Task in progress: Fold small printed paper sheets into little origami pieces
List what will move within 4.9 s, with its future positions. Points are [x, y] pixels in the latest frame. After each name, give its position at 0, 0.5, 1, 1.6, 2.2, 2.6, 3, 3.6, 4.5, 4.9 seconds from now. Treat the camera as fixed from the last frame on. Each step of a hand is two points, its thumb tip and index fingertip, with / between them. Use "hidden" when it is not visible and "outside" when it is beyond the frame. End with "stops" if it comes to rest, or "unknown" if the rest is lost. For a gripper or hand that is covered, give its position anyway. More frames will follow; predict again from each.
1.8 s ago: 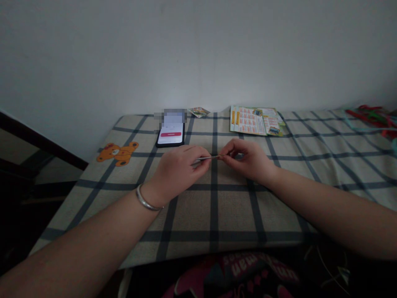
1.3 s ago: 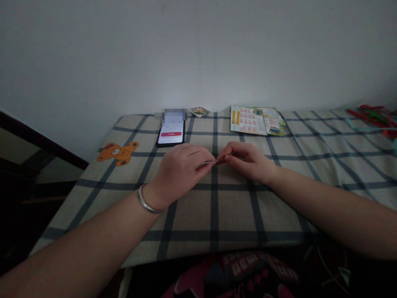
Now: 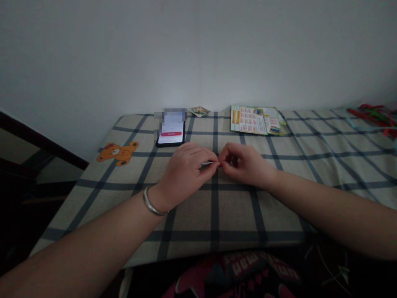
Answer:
small folded printed paper: [208, 164] [207, 162] [208, 159] [213, 155] [214, 159] [214, 159] [216, 157] [216, 153] [214, 158] [214, 162]
left hand: [217, 163]/[215, 165] [215, 162]/[213, 164] [213, 159]/[213, 162] [206, 150]/[212, 150] [209, 152]/[211, 146] [210, 153]/[211, 150] [215, 160]/[216, 145] [216, 164]/[216, 145] [210, 160]/[216, 148] [210, 161]/[217, 152]
right hand: [223, 166]/[222, 165] [223, 164]/[224, 163] [224, 162]/[225, 161] [226, 149]/[229, 149] [221, 157]/[224, 154] [219, 159]/[222, 156] [219, 157]/[223, 154] [219, 158]/[221, 156] [223, 157]/[223, 156] [225, 159]/[224, 158]

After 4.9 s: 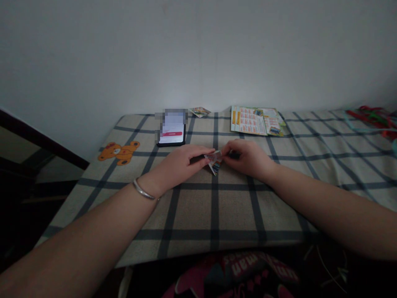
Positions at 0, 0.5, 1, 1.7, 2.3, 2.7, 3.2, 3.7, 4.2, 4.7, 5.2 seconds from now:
left hand: [210, 160]/[216, 152] [209, 161]/[216, 155] [210, 163]/[215, 153] [208, 163]/[215, 156] [209, 169]/[214, 161] [208, 165]/[212, 157] [206, 162]/[204, 160] [201, 160]/[204, 161] [202, 162]/[206, 163] [202, 163]/[202, 164] [203, 166]/[203, 166]

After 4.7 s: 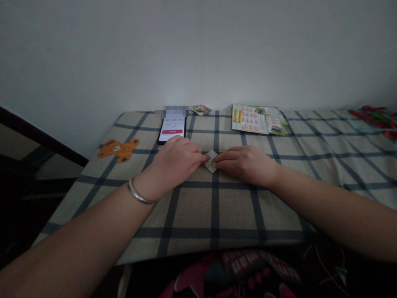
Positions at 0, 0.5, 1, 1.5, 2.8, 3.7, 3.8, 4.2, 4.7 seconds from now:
small folded printed paper: [211, 161] [212, 161] [212, 162] [212, 162] [212, 161] [214, 160] [215, 161] [219, 167] [225, 169]
left hand: [204, 161]/[204, 162] [205, 164]/[204, 164] [199, 168]/[206, 165] [198, 168]/[207, 165] [198, 167]/[204, 165] [211, 167]/[206, 165] [211, 168]/[207, 167] [211, 172]/[215, 171] [213, 179]/[220, 177]
right hand: [222, 168]/[216, 168] [222, 167]/[217, 170] [224, 168]/[216, 166] [225, 166]/[216, 165] [223, 165]/[222, 167] [221, 168]/[218, 167] [222, 169]/[219, 169] [229, 170]/[225, 171] [231, 164]/[227, 165]

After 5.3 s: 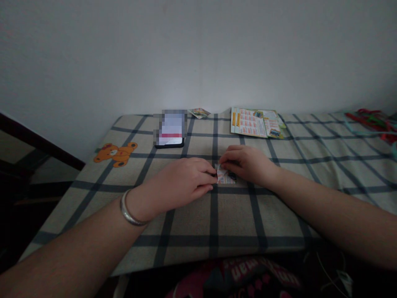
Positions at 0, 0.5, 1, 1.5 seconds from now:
left hand: [212, 186]/[220, 183] [210, 183]/[218, 184] [211, 182]/[215, 183] [207, 177]/[214, 177]

